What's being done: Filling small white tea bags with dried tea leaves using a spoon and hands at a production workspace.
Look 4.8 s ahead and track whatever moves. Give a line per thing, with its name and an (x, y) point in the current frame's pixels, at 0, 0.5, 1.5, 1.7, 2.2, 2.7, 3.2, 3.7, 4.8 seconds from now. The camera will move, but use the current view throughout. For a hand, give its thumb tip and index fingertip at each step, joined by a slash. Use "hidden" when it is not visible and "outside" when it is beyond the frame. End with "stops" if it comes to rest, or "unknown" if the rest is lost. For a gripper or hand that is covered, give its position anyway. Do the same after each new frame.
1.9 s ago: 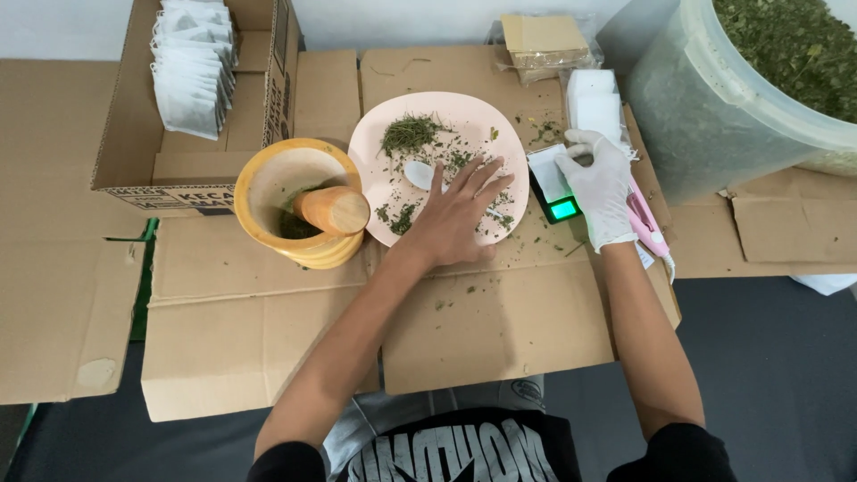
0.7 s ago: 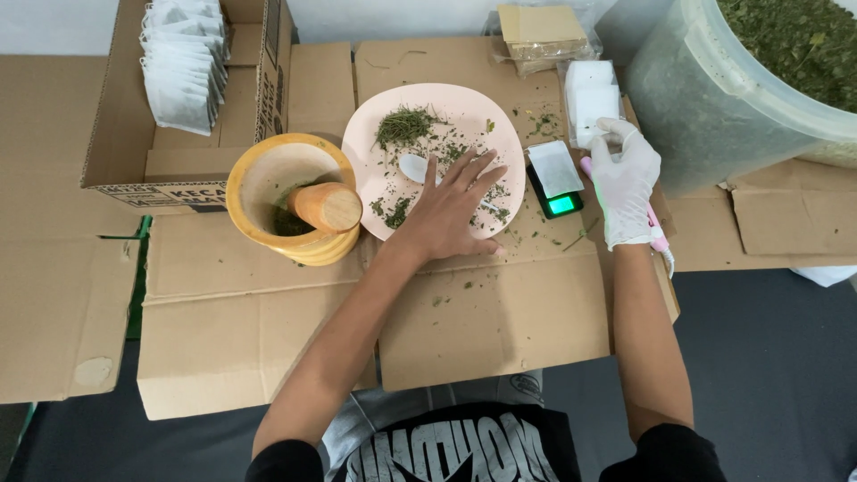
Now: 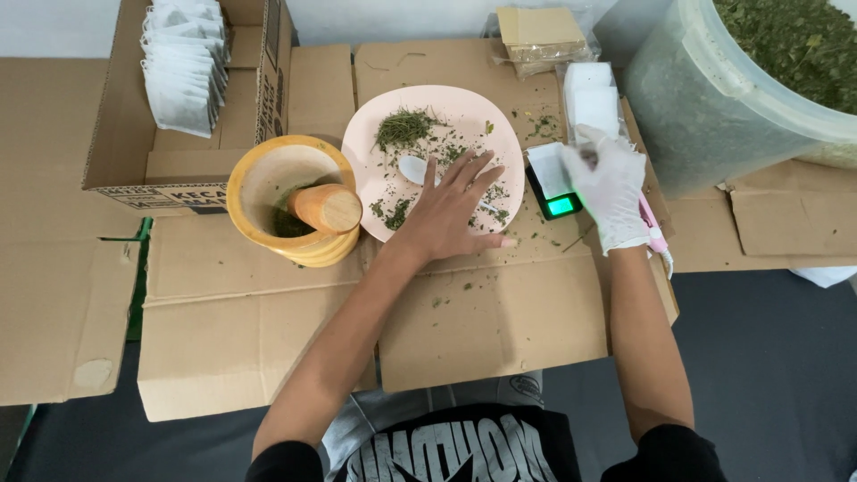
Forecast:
white tea bag: (549, 169) (533, 154) (492, 152) (494, 158) (507, 103) (217, 13) (157, 83) (166, 94) (162, 99)
left hand: (511, 245)/(503, 170) (512, 198)/(484, 144) (491, 168)/(484, 168) (477, 158)/(476, 172) (464, 149)/(467, 139) (491, 175)/(475, 184) (486, 174)/(471, 189) (482, 173)/(468, 188) (493, 178)/(478, 193)
right hand: (561, 148)/(577, 132) (548, 154)/(562, 113) (488, 186)/(493, 174) (495, 183)/(497, 176) (510, 123)/(513, 111) (251, 33)/(254, 18) (193, 95)/(193, 84) (195, 100)/(188, 74) (209, 110)/(173, 41)

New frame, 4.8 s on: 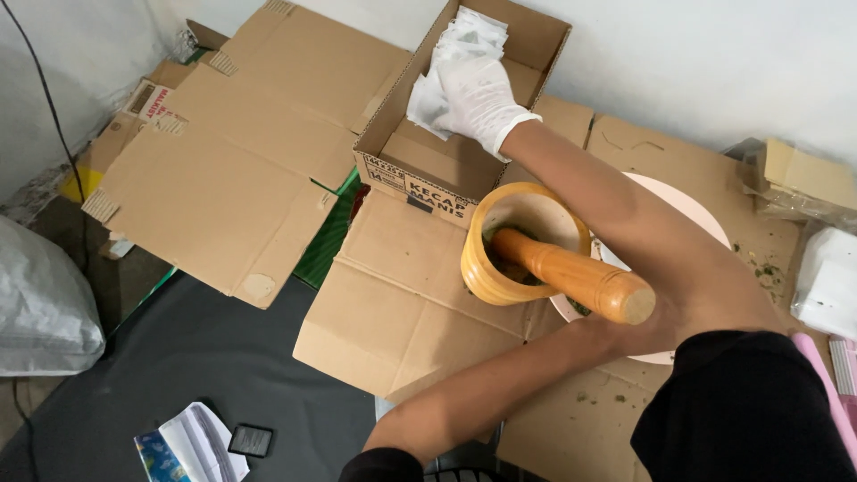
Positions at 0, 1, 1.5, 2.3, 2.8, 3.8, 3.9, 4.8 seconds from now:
white tea bag: (427, 106) (422, 105) (562, 135) stops
left hand: (692, 312)/(667, 318) (696, 313)/(669, 317) (695, 312)/(668, 317) (670, 287)/(663, 273) (659, 263)/(673, 237) (721, 223)/(724, 209) (716, 222)/(723, 210) (738, 233)/(747, 227)
right hand: (442, 122)/(451, 58) (428, 138)/(459, 102) (444, 82)/(470, 83) (681, 185)/(689, 184) (734, 261)/(740, 256) (839, 300)/outside (837, 302)/outside outside

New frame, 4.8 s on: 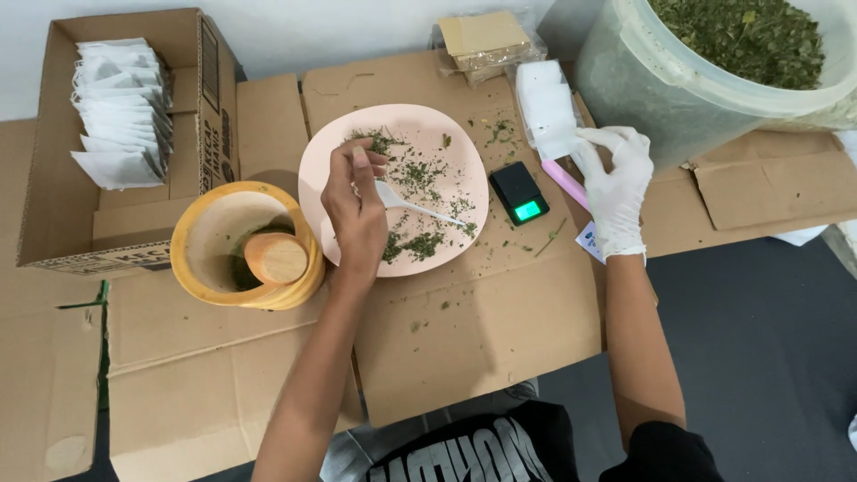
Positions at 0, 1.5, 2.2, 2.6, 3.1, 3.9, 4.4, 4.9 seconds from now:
white tea bag: (556, 134) (558, 131) (596, 116) (513, 148) (441, 180) (368, 148) (341, 140) (335, 140)
white plastic spoon: (408, 205) (408, 205) (408, 205) (408, 205) (408, 205) (394, 205) (445, 153) (428, 171)
left hand: (355, 155)/(371, 142) (543, 164)/(553, 160) (543, 137)/(548, 131) (487, 185)/(514, 120) (453, 204)/(439, 152) (386, 161)/(355, 134) (364, 144)/(328, 129) (358, 143)/(324, 128)
right hand: (572, 142)/(576, 134) (571, 143)/(575, 138) (607, 136)/(607, 134) (515, 149)/(526, 144) (448, 178)/(465, 175) (422, 217)/(427, 208) (472, 160)/(473, 155) (459, 174)/(462, 176)

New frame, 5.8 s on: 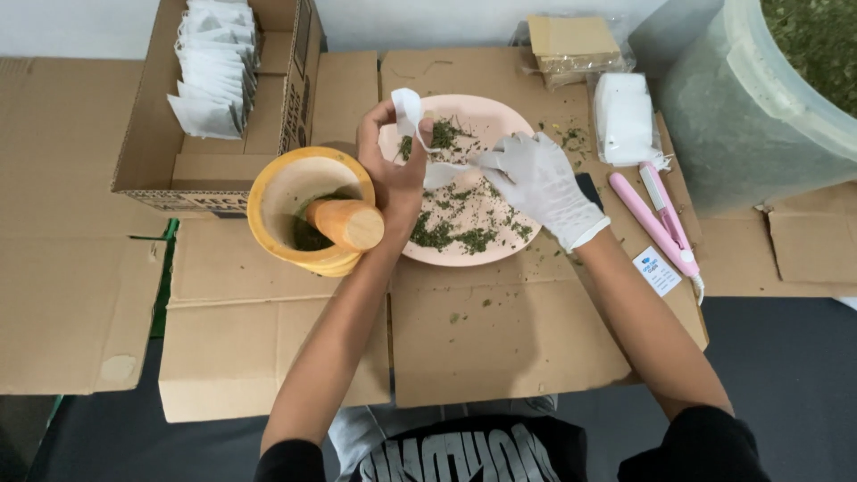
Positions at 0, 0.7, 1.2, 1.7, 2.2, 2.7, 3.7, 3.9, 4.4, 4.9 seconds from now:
white tea bag: (407, 114) (403, 110) (420, 117) (424, 114) (423, 115) (424, 115) (420, 114) (419, 115) (427, 117) (426, 119)
white plastic spoon: (455, 170) (444, 181) (466, 224) (450, 229) (466, 218) (511, 176) (486, 157) (480, 186) (523, 185) (482, 211)
left hand: (427, 119)/(399, 104) (427, 114)/(403, 104) (439, 122)/(413, 111) (441, 123)/(418, 111) stops
right hand: (479, 169)/(484, 166) (461, 176)/(466, 175) (462, 255)/(482, 231) (468, 249)/(473, 249) (488, 234)/(465, 219) (527, 179)/(526, 184) (509, 158)/(506, 156) (506, 178)/(501, 176) (555, 173)/(572, 186) (504, 201)/(508, 205)

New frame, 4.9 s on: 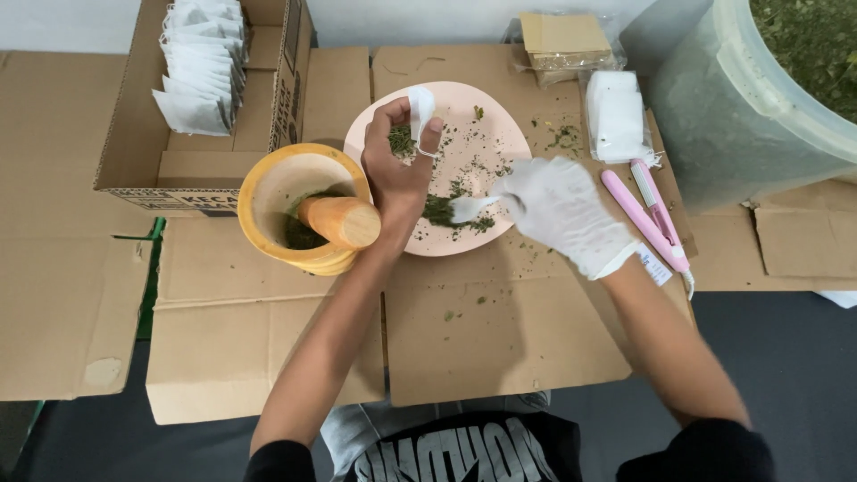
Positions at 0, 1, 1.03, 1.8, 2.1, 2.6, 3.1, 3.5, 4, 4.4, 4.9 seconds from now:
white tea bag: (420, 111) (465, 151) (465, 151) (466, 169) (466, 167) (468, 174) (469, 157) (456, 149) (463, 158) (475, 164) (470, 178)
white plastic spoon: (482, 204) (541, 129) (541, 129) (519, 148) (527, 151) (518, 157) (483, 133) (491, 116) (486, 133) (498, 126) (492, 136)
left hand: (434, 120)/(413, 108) (485, 162)/(468, 130) (485, 163)/(468, 130) (486, 171)/(474, 140) (479, 179)/(471, 140) (447, 175)/(466, 146) (441, 175)/(471, 123) (474, 169)/(431, 97) (449, 147)/(445, 150) (474, 198)/(486, 134) (481, 207)/(482, 145)
right hand: (499, 194)/(503, 199) (590, 115)/(567, 119) (590, 117)/(566, 120) (566, 133)/(551, 136) (566, 147)/(556, 137) (547, 160)/(547, 159) (482, 155)/(480, 151) (486, 147)/(481, 149) (483, 155)/(482, 158) (494, 160)/(492, 165) (483, 167)/(484, 172)

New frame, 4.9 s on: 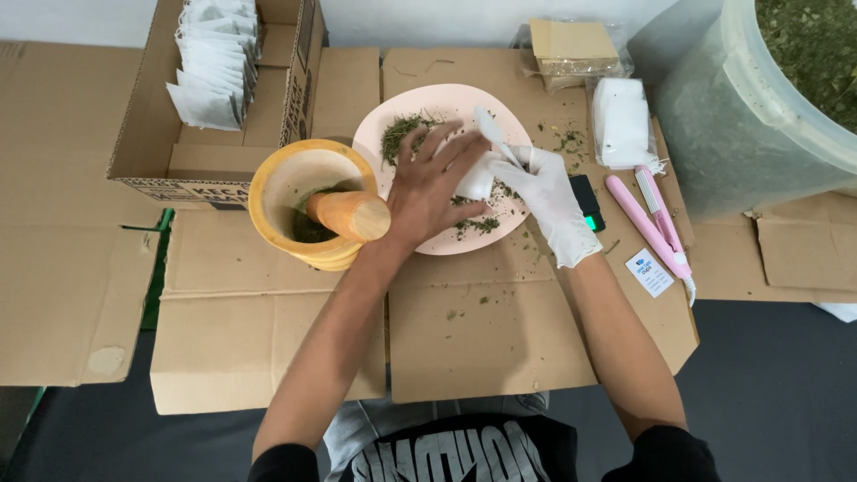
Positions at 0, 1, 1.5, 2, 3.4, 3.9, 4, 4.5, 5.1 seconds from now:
white tea bag: (475, 179) (480, 189) (467, 185) (474, 166) (461, 152) (474, 166) (476, 168) (477, 177) (476, 179)
white plastic spoon: (498, 139) (501, 150) (493, 155) (510, 138) (491, 160) (498, 153) (501, 150) (520, 133) (497, 160)
left hand: (485, 209)/(488, 148) (492, 211)/(496, 163) (484, 192)/(486, 166) (484, 175)/(487, 167) (478, 173)/(481, 172) (475, 174)/(476, 157) (487, 194)/(480, 132) (492, 189)/(486, 145) (490, 189)/(481, 155)
right hand: (489, 169)/(489, 174) (490, 179)/(494, 178) (483, 189)/(483, 186) (493, 168)/(496, 161) (489, 170)/(492, 176) (500, 163)/(513, 180) (496, 161)/(513, 181) (493, 162)/(491, 156) (489, 174)/(514, 185)

